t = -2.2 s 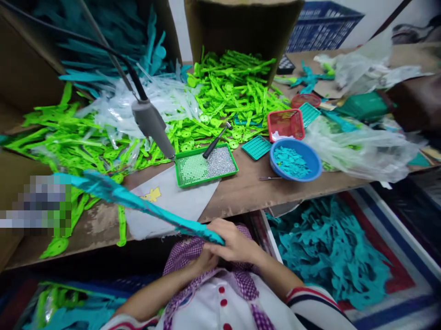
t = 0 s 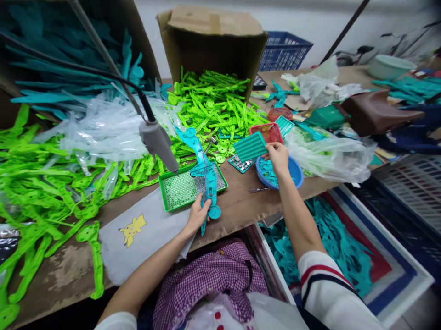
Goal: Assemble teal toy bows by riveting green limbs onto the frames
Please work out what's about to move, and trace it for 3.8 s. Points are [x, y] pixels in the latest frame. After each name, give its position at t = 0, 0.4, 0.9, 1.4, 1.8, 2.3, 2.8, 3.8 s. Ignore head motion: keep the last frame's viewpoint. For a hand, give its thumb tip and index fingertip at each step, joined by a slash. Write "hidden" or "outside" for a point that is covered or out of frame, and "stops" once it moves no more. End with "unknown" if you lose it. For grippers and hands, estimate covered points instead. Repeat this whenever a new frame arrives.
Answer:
teal ribbed plastic tray: [249, 147] [284, 113] [276, 113] stops
right hand: [265, 146]/[262, 145] [298, 117]/[295, 112] [245, 165]/[240, 165] [242, 162]/[241, 161] [243, 164]/[242, 166] [213, 193]/[213, 196] [213, 190]/[210, 189] [221, 182]/[221, 182]

